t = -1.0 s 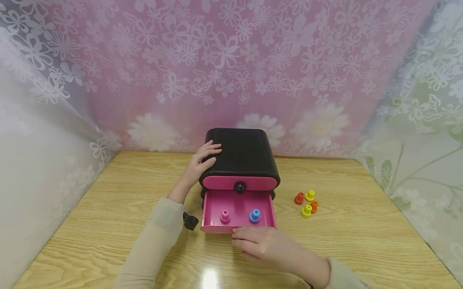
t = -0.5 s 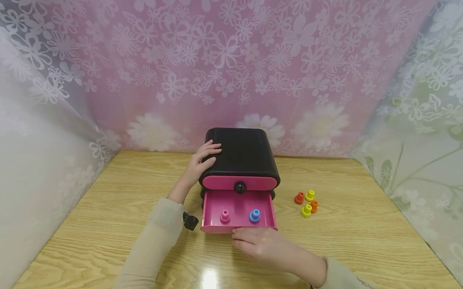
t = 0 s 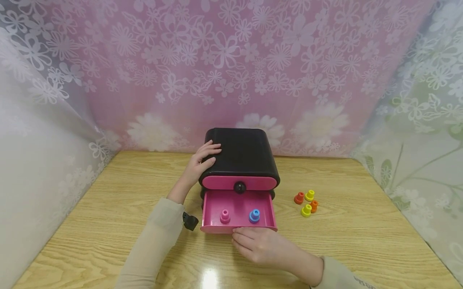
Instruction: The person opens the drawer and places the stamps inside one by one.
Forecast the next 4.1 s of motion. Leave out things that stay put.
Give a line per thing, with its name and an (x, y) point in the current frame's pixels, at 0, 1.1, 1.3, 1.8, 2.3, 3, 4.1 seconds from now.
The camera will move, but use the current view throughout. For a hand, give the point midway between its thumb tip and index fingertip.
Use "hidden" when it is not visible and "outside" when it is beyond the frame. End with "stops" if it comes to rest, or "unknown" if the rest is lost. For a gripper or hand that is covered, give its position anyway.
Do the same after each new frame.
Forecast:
pink drawer with black knob: (239, 214) (238, 207) (238, 206) (238, 203) (237, 198) stops
right hand: (242, 244) (242, 227) (241, 224) (241, 216) (241, 207) (240, 206) (242, 209)

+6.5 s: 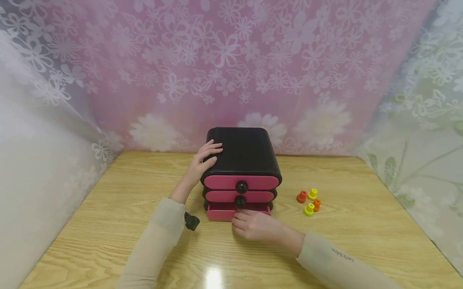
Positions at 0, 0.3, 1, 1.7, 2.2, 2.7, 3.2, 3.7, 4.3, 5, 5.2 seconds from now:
pink drawer with black knob: (239, 213) (239, 216) (240, 222) stops
right hand: (241, 224) (240, 233) (242, 249) (242, 251) (244, 242) (259, 226) (279, 213) (301, 204) (319, 202) stops

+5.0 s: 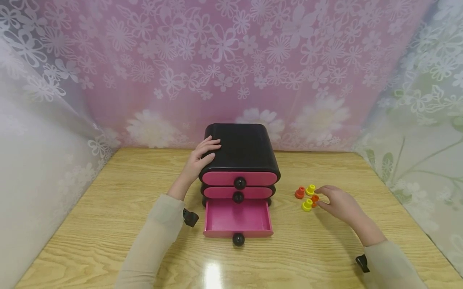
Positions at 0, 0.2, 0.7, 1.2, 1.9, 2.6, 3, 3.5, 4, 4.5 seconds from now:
orange stamp: (315, 201) (315, 201) (314, 201) (316, 198) (307, 202) (273, 214) (251, 219) (230, 219) (221, 220) (220, 220)
right hand: (320, 198) (320, 198) (319, 199) (322, 198) (314, 203) (281, 214) (258, 220) (237, 220) (228, 220) (228, 221)

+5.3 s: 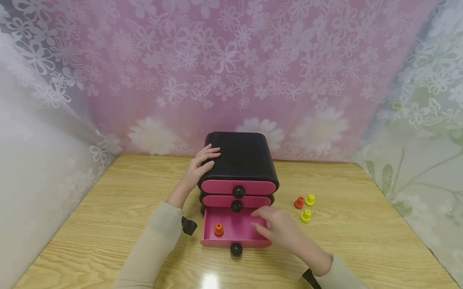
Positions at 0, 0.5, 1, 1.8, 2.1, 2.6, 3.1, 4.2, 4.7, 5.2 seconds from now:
yellow stamp: (306, 216) (306, 216) (306, 216) (306, 216) (306, 216) (306, 216) (305, 215) (290, 214) (261, 222) (242, 225)
right hand: (257, 221) (282, 212) (300, 208) (313, 206) (313, 206) (312, 209) (311, 213) (295, 216) (267, 223) (248, 226)

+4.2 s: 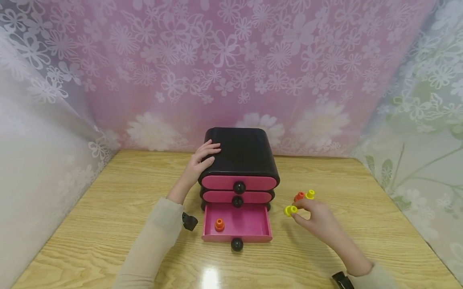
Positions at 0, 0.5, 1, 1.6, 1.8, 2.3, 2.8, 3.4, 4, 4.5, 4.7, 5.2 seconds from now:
yellow stamp: (291, 210) (262, 218) (243, 222) (237, 224) stops
right hand: (295, 212) (268, 218) (249, 222) (242, 225) (243, 225) (243, 223) (249, 220) (275, 210) (306, 200) (318, 193) stops

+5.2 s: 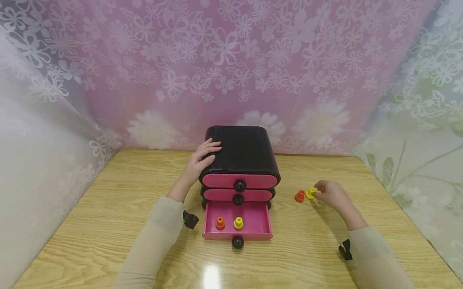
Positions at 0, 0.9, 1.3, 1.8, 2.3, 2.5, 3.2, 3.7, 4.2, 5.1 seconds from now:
yellow stamp: (311, 193) (312, 193) (305, 196) (287, 206) (269, 213) (261, 217) (251, 220) stops
right hand: (317, 190) (318, 191) (312, 197) (293, 208) (276, 214) (268, 217) (257, 221) (256, 222) (256, 222) (275, 209)

